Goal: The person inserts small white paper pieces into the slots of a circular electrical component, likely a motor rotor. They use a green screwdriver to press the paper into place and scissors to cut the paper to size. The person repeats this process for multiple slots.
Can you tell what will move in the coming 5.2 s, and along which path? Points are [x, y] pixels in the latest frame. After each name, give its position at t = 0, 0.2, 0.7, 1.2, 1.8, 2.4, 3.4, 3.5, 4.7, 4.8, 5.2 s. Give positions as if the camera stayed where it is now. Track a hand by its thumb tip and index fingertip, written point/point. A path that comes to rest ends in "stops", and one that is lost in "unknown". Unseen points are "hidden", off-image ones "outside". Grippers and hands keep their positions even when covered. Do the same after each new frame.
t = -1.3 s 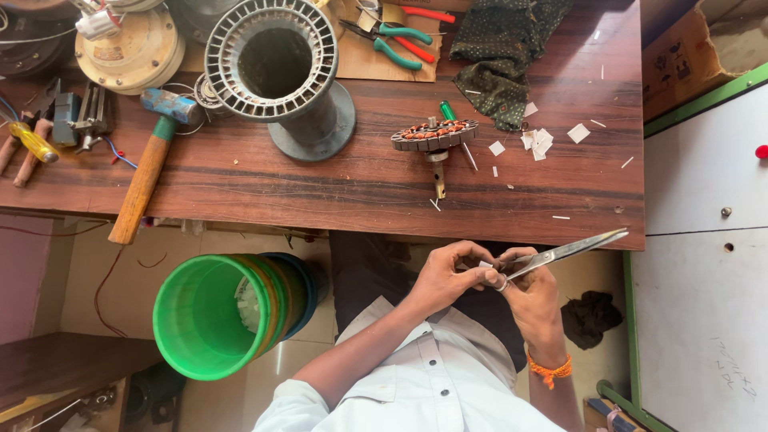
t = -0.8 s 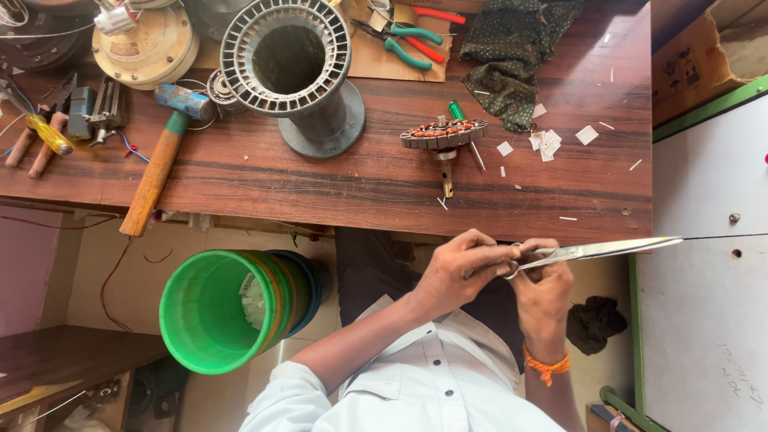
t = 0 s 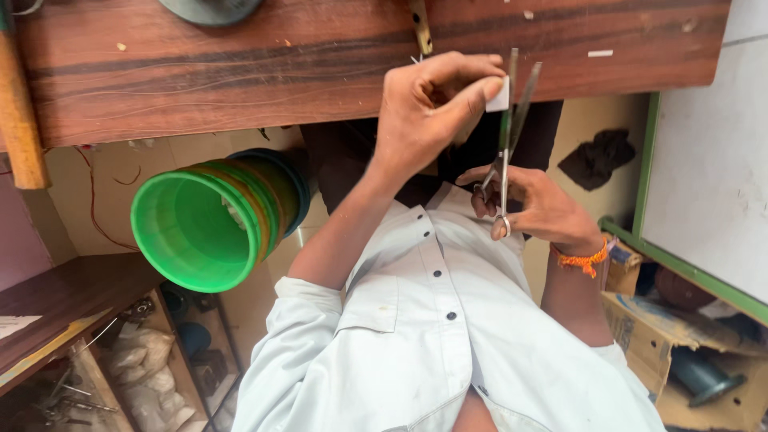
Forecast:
steel scissors: [506, 142] [500, 145] [496, 133] [496, 134] [600, 93] [528, 108] [504, 124] [516, 122] [629, 167] [603, 178] [542, 176]
small white paper piece: [498, 95] [492, 90] [483, 77] [485, 77] [503, 77] [501, 104] [490, 91] [495, 86] [620, 126] [597, 132] [542, 121]
left hand: [486, 89]/[495, 74] [487, 80]/[493, 71] [479, 68]/[482, 60] [481, 61]/[482, 64] [488, 76]/[483, 75] [490, 102]/[497, 101] [481, 83]/[487, 86] [488, 79]/[493, 81] [613, 126]/[614, 103] [584, 133]/[584, 120] [540, 115]/[540, 106]
right hand: [486, 238]/[466, 181] [485, 240]/[461, 183] [486, 223]/[473, 180] [491, 210]/[477, 190] [533, 189]/[515, 129] [489, 183]/[487, 149] [479, 187]/[476, 151] [482, 188]/[481, 145] [586, 252]/[567, 185] [568, 263]/[548, 198] [523, 255]/[508, 211]

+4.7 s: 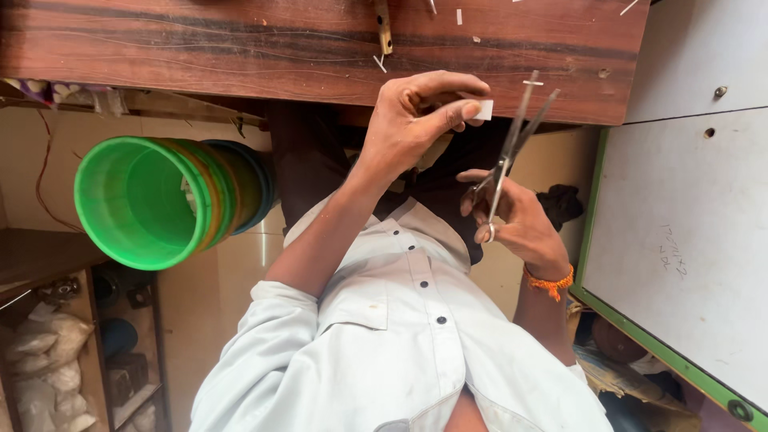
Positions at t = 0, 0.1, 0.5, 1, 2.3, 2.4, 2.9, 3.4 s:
steel scissors: [505, 162] [482, 168] [432, 161] [410, 140] [512, 2] stops
small white paper piece: [484, 110] [470, 118] [424, 100] [388, 77] [362, 106] [366, 101] [337, 110] hidden
left hand: [475, 108]/[480, 91] [457, 115]/[462, 108] [420, 93]/[424, 88] [385, 69]/[388, 69] [354, 104]/[354, 104] [358, 98]/[359, 97] [329, 110]/[334, 109] [332, 91]/[342, 95]
right hand: [469, 241]/[463, 181] [451, 249]/[444, 190] [412, 237]/[410, 199] [394, 220]/[398, 192] [456, 75]/[460, 41] [375, 108]/[375, 71] [345, 112]/[345, 105] [340, 93]/[334, 85]

